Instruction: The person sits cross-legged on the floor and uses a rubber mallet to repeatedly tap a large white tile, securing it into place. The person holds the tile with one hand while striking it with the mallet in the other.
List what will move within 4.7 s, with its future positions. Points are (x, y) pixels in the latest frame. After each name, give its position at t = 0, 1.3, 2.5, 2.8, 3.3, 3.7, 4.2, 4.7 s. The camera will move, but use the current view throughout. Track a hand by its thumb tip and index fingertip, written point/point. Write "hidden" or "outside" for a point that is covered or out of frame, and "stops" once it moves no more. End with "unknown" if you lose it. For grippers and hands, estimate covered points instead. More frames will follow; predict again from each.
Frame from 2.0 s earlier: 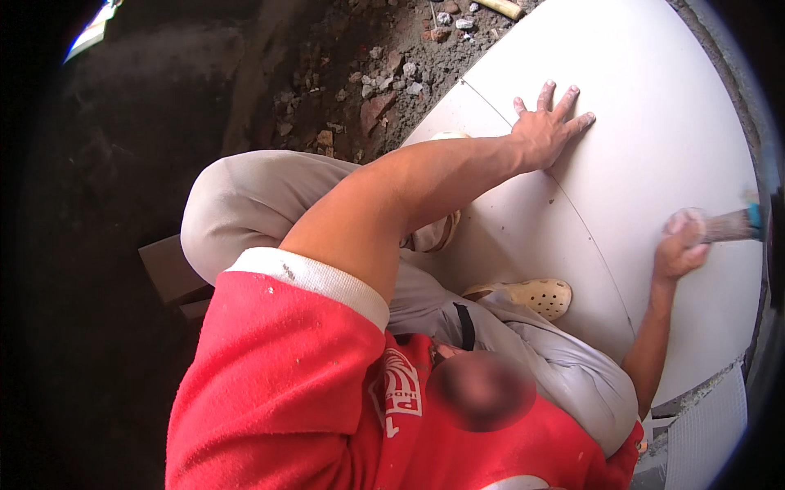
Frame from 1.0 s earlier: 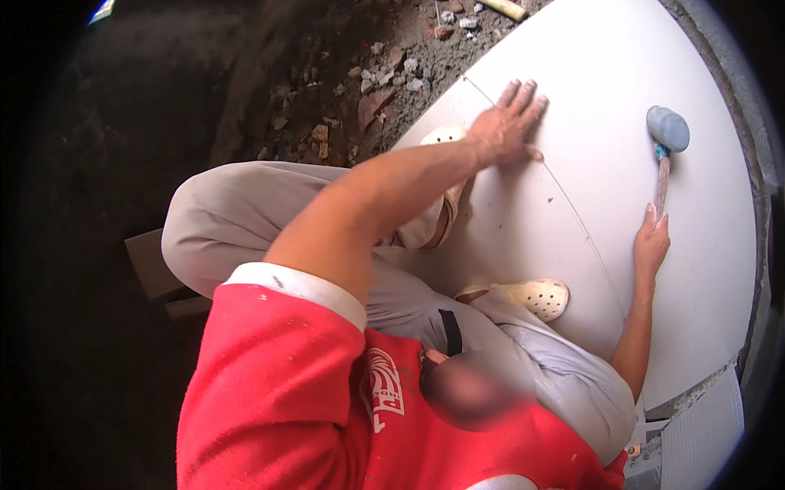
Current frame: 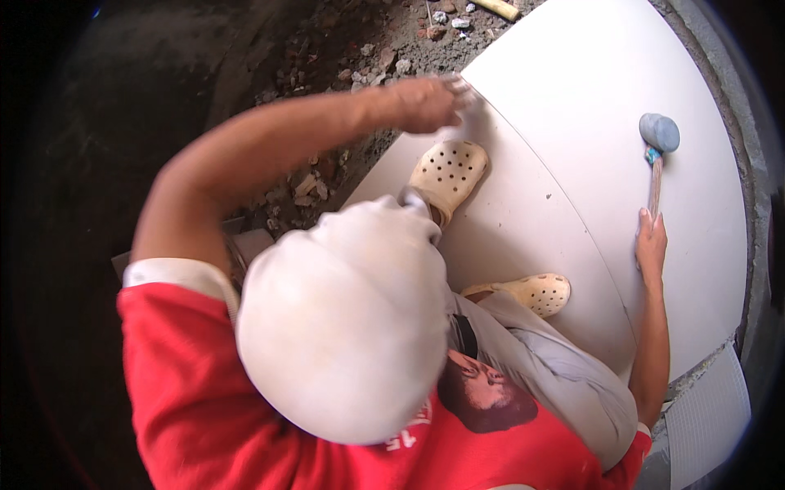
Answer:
rubber mallet with wooden handle: (656, 167) (721, 138) (613, 121) (729, 153) (649, 141) (640, 141) (640, 161) (698, 132)
left hand: (445, 123)/(462, 106) (510, 159)/(509, 126) (506, 154)/(505, 124) (505, 155)/(506, 124) (503, 154)/(504, 124) (507, 158)/(507, 127) (572, 146)/(600, 96) (603, 117)/(610, 61)
right hand: (647, 208)/(648, 217) (682, 166)/(665, 161) (616, 147)/(631, 143) (660, 159)/(656, 155) (627, 166)/(641, 168) (626, 170)/(630, 183) (620, 186)/(613, 200) (673, 167)/(665, 174)

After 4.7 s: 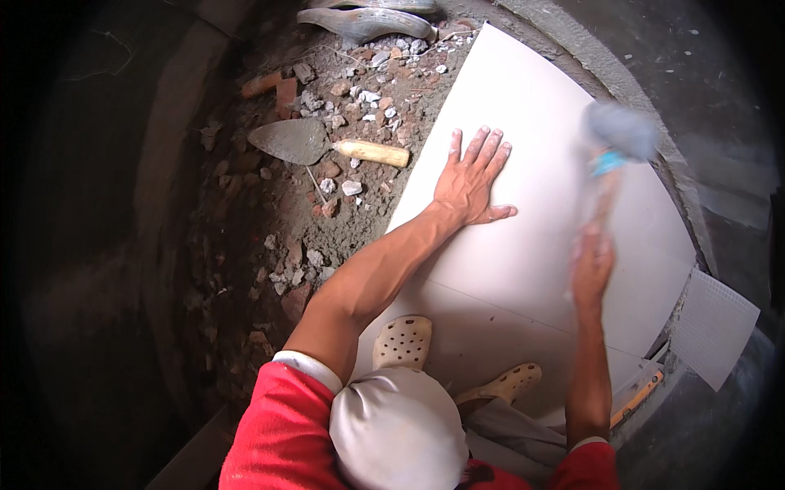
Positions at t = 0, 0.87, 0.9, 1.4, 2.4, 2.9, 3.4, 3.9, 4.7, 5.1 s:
rubber mallet with wooden handle: (610, 174) (600, 175) (626, 164) (641, 137) (697, 199) (716, 218) (576, 174) (566, 172) stops
right hand: (595, 227)/(587, 231) (607, 202)/(608, 205) (596, 196)/(592, 197) (610, 188)/(600, 193) (629, 215)/(618, 217) (648, 203)/(633, 198) (562, 212)/(559, 225) (550, 214)/(559, 222) stops

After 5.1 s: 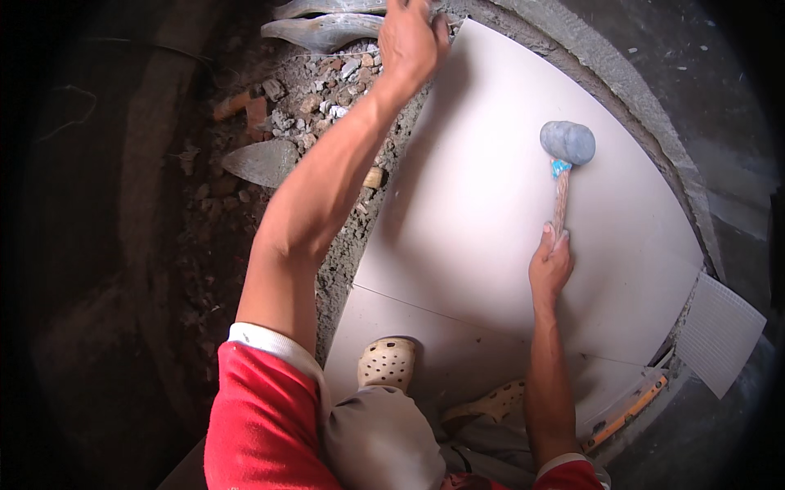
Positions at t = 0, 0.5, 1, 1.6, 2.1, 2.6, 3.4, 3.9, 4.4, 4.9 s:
rubber mallet with wooden handle: (562, 179) (561, 178) (560, 180) (558, 177) (574, 146) (627, 113) (552, 151) (607, 155) (584, 200) (615, 198)
left hand: (443, 20)/(432, 2) (474, 75)/(465, 51) (467, 41)/(463, 19) (472, 73)/(471, 48) (509, 203)/(496, 154) unknown
right hand: (545, 227)/(558, 232) (544, 228)/(557, 232) (544, 229)/(552, 235) (542, 227)/(554, 232) (563, 202)/(572, 207) (594, 188)/(594, 192) (576, 190)/(583, 195) (576, 217)/(577, 223) (563, 242)/(563, 249) (595, 245)/(582, 247)

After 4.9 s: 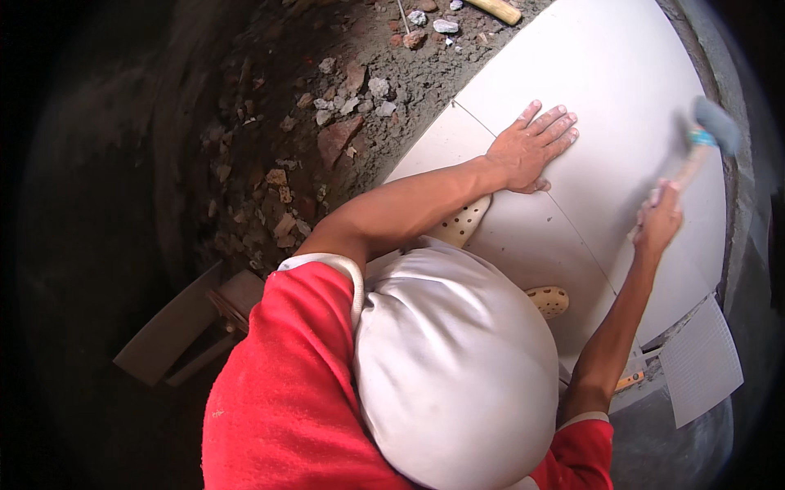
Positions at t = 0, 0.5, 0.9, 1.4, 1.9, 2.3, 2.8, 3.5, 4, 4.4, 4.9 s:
rubber mallet with wooden handle: (695, 157) (704, 183) (668, 184) (677, 251) (639, 194) (634, 199) (665, 226) (636, 258) (616, 306) (634, 267) (644, 261)
left hand: (549, 185)/(574, 133) (546, 184)/(571, 133) (546, 185)/(571, 131) (544, 198)/(570, 133) (534, 185)/(565, 118) (524, 174)/(588, 132) (530, 178)/(604, 167) (575, 242)/(625, 216) (588, 248)/(629, 230) (570, 216)/(607, 192) (569, 227)/(610, 191)
right hand: (668, 187)/(655, 184) (652, 202)/(641, 207) (645, 212)/(638, 224) (663, 273)/(668, 278) (597, 243)/(599, 251) (599, 222)/(586, 231) (628, 244)/(615, 241) (599, 282)/(589, 281) (586, 310)/(577, 303) (600, 287)/(592, 281) (601, 288)/(606, 287)

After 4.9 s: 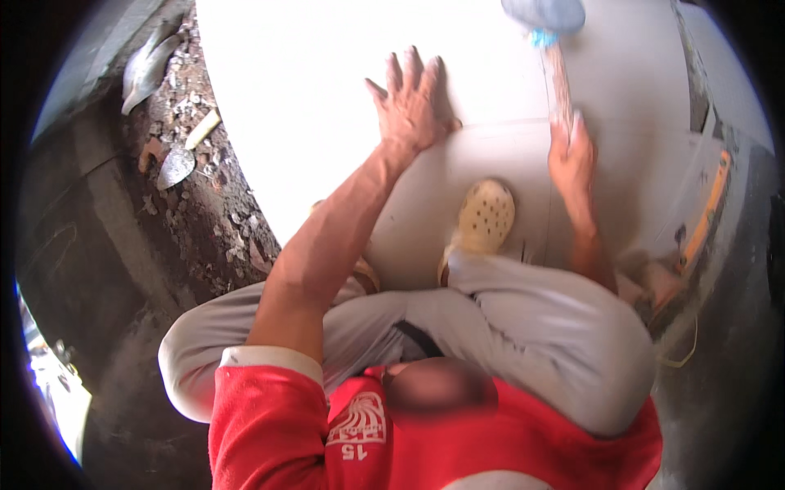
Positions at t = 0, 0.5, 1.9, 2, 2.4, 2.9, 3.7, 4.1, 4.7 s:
rubber mallet with wooden handle: (552, 55) (561, 52) (545, 41) (576, 59) (493, 74) (472, 73) (486, 95) (483, 112) (476, 94)
right hand: (548, 131)/(559, 124) (560, 119)/(566, 119) (545, 123)/(554, 115) (552, 124)/(559, 116) (503, 137)/(517, 128) (487, 136)/(499, 131) (495, 148)/(504, 153) (494, 158)/(505, 151) (493, 149)/(504, 146)

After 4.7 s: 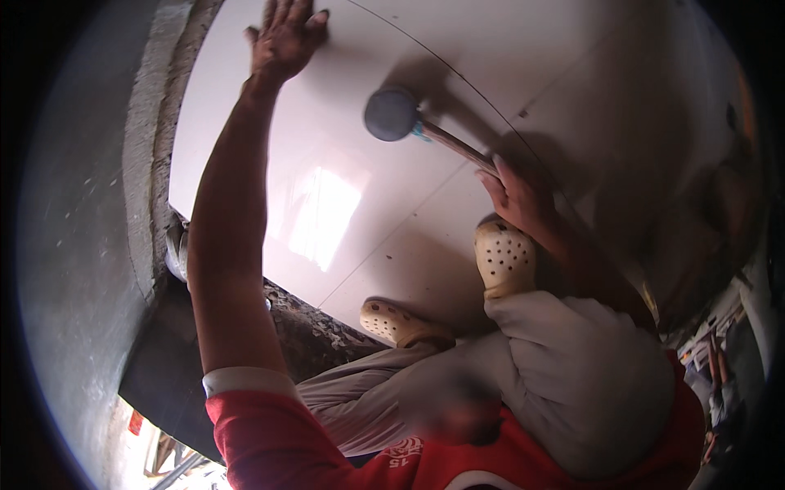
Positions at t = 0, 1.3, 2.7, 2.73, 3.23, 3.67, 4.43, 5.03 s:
rubber mallet with wooden handle: (432, 132) (389, 140) (411, 120) (422, 119) (586, 93) (551, 100) (529, 81) (430, 47)
left hand: (320, 19)/outside (397, 217)/(329, 154) (398, 218)/(332, 157) (399, 216)/(334, 155) (483, 130)/(490, 94) (461, 144)/(429, 102) (366, 225)/(337, 236) (382, 208)/(337, 232)
right hand: (480, 178)/(492, 163) (463, 172)/(482, 163) (475, 174)/(480, 161) (481, 177)/(486, 162) (574, 156)/(573, 160) (553, 161)/(551, 165) (544, 139)/(546, 133) (484, 90)/(486, 76)

